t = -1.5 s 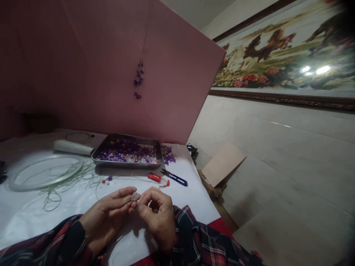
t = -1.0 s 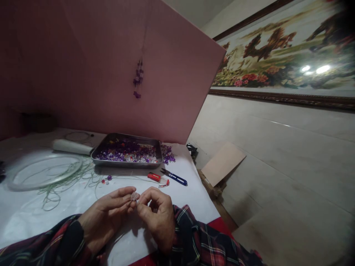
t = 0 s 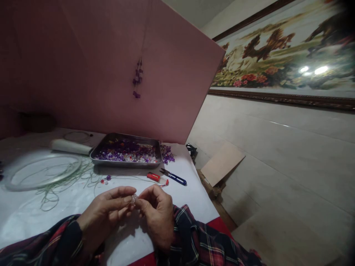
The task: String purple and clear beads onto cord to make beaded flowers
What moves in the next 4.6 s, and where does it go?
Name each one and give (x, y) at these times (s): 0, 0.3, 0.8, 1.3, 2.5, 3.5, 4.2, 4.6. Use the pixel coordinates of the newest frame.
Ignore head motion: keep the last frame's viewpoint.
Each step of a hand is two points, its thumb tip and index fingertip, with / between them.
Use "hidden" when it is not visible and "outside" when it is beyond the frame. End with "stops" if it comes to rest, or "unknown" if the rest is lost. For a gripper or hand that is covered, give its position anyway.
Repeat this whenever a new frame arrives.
clear beaded flower on thin cord: (134, 199) (135, 200) (135, 202) (140, 204) hidden (133, 196) stops
left hand: (135, 201)/(133, 193) (138, 200)/(134, 193) (143, 203)/(137, 200) (144, 207)/(139, 209) (146, 204)/(139, 209) (135, 199)/(133, 191) stops
right hand: (136, 200)/(140, 203) (136, 200)/(134, 201) (137, 202)/(134, 210) (152, 180)/(151, 188) (139, 194)/(141, 198) (144, 199)/(143, 208) (145, 203)/(144, 210) (146, 202)/(145, 210)

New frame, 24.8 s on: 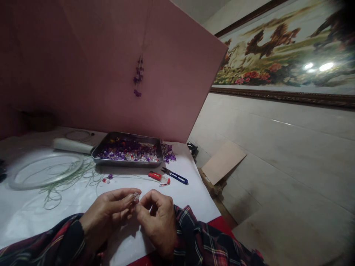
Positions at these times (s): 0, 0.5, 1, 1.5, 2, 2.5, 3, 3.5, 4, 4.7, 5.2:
right hand: (140, 206)/(139, 215) (140, 208)/(139, 217) (141, 208)/(139, 217) (140, 203)/(140, 213) (140, 209)/(138, 218) (140, 207)/(140, 215) (140, 206)/(140, 216) (139, 205)/(140, 216) (140, 204)/(141, 213) (141, 202)/(140, 209) (146, 194)/(142, 197)

